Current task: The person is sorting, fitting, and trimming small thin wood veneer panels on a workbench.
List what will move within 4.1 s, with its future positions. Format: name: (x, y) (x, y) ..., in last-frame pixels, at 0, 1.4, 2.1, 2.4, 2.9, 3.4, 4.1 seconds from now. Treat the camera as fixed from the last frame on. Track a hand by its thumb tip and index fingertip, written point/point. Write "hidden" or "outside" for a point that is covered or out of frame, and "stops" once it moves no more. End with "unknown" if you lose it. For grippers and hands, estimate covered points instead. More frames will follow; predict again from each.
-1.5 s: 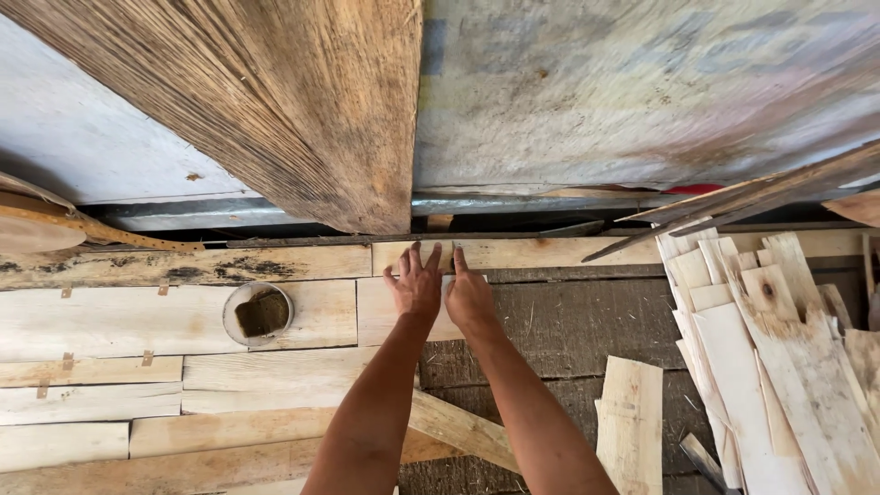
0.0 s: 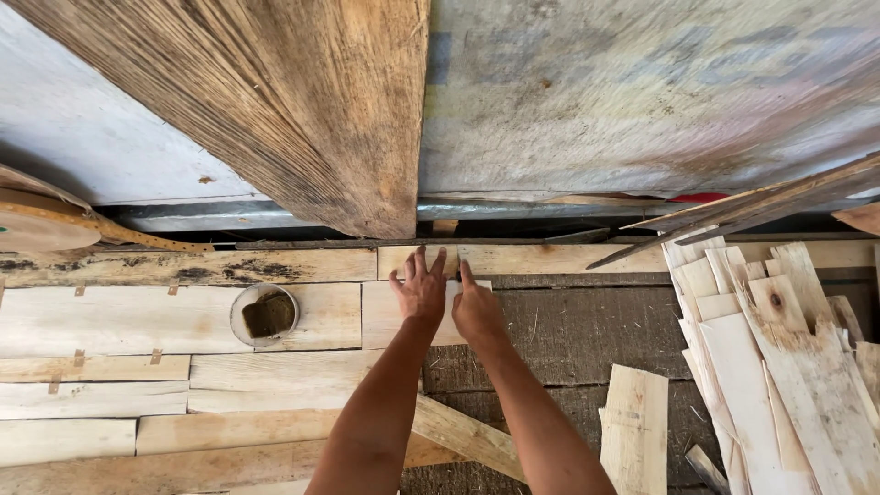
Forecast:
red utility knife: (462, 271) (461, 288) (462, 265) (461, 264) (462, 292) (467, 279) (461, 264)
right hand: (459, 293)/(469, 261) (460, 306)/(467, 272) (462, 283)/(471, 250) (459, 279)/(470, 246) (461, 317)/(467, 279) (470, 301)/(475, 268) (461, 281)/(468, 250)

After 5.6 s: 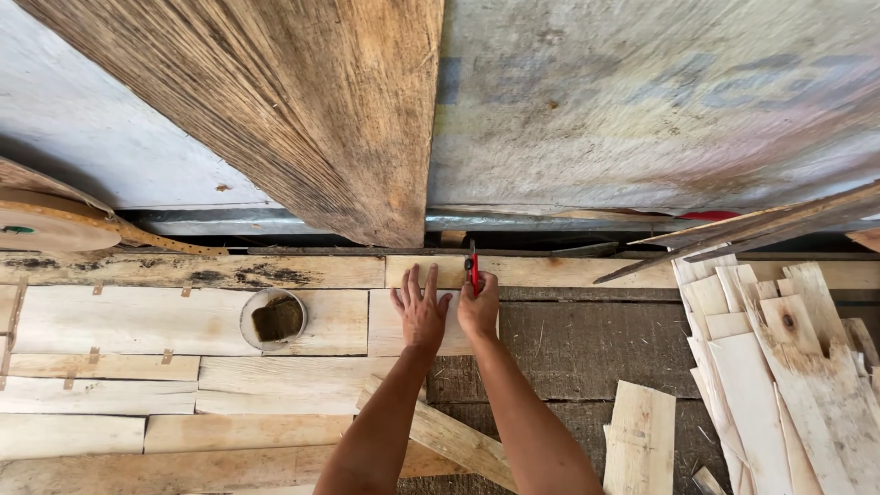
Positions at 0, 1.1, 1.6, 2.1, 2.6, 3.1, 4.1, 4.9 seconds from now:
red utility knife: (474, 271) (491, 276) (489, 275) (498, 281) (512, 279) (505, 274) (474, 276) (471, 274)
small tan veneer piece: (425, 272) (447, 334) stops
small veneer offcut: hidden (451, 274) (447, 272) (466, 281) (482, 255) hidden hidden hidden
left hand: (449, 293)/(433, 263) (451, 292)/(431, 272) (441, 278)/(435, 273) (451, 291)/(446, 287) (445, 316)/(442, 308) (449, 288)/(438, 272) (449, 303)/(468, 283) (446, 309)/(470, 280)
right hand: (469, 279)/(478, 273) (486, 289)/(494, 278) (484, 290)/(490, 277) (478, 291)/(485, 288) (499, 275)/(504, 270) (497, 278)/(497, 278) (476, 294)/(483, 265) (475, 284)/(479, 254)

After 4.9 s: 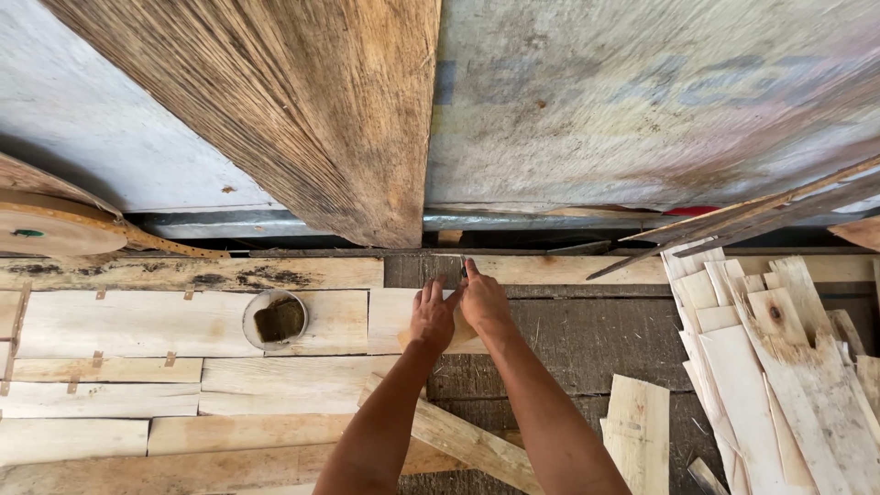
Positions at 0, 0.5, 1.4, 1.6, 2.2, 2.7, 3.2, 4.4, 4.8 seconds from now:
red utility knife: (465, 276) (471, 278) (492, 311) (498, 303) (497, 297) (491, 275) (488, 282) (486, 272) (474, 270)
small tan veneer piece: (443, 330) (443, 330) (442, 333) (449, 321) (444, 310) (433, 280) (434, 280) (427, 277) (422, 274)
left hand: (441, 312)/(464, 282) (438, 314)/(461, 285) (449, 353)/(445, 320) (447, 339)/(446, 312) (412, 295)/(416, 284) (409, 311)/(396, 287) (397, 292)/(377, 276) (396, 306)/(388, 286) (396, 308)/(390, 288)
right hand: (468, 286)/(472, 257) (475, 292)/(471, 262) (484, 320)/(488, 321) (485, 313)/(482, 312) (478, 304)/(480, 301) (473, 282)/(480, 279) (475, 287)/(474, 286) (464, 279)/(468, 276) (460, 280)/(462, 275)

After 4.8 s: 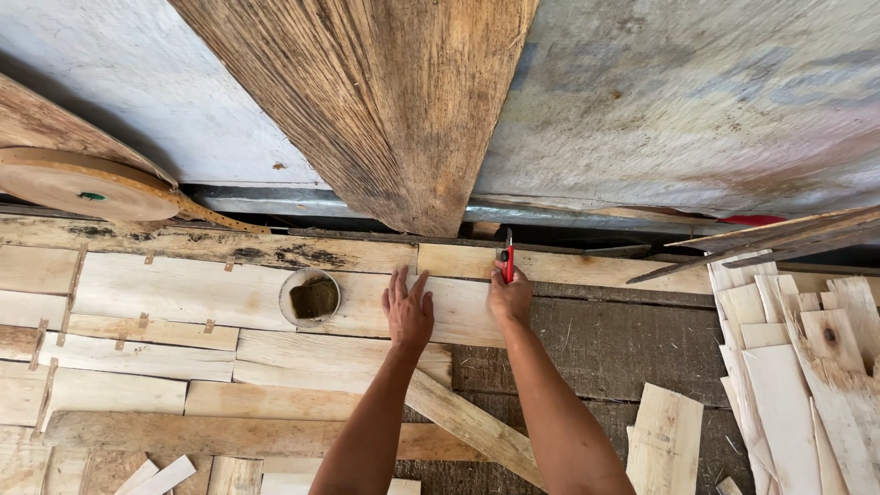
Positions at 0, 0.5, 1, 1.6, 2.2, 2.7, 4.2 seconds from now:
red utility knife: (509, 261) (506, 264) (505, 272) (507, 282) (526, 301) stops
left hand: (428, 293)/(424, 272) (427, 293)/(423, 271) (437, 287)/(426, 259) (438, 288)/(426, 259) (452, 302)/(420, 260) (429, 309)/(397, 281) (426, 310)/(397, 283)
right hand: (494, 270)/(496, 265) (495, 274)/(494, 270) (497, 279)/(498, 274) (496, 286)/(493, 281) (519, 305)/(523, 296) stops

